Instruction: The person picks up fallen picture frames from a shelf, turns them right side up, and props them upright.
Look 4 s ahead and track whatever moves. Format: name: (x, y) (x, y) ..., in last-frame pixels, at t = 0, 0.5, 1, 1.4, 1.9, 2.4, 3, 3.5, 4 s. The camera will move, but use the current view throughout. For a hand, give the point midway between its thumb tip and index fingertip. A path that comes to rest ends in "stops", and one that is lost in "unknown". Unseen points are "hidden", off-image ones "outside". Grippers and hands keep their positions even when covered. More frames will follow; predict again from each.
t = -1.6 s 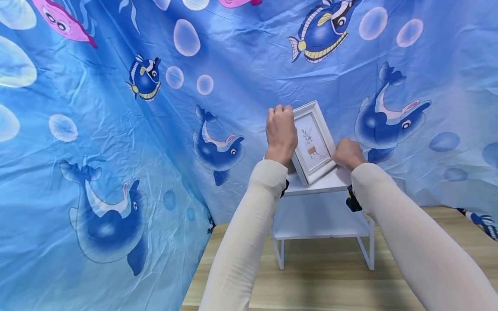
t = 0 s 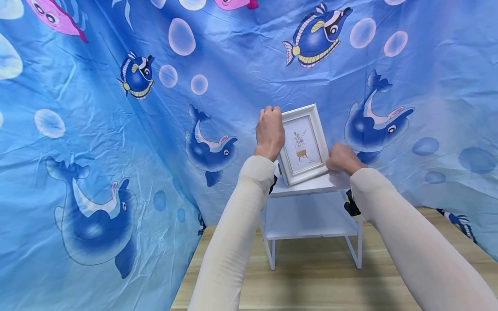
right hand: (331, 164) (332, 165) (329, 166) (330, 167) (329, 169) (329, 170) (326, 174) stops

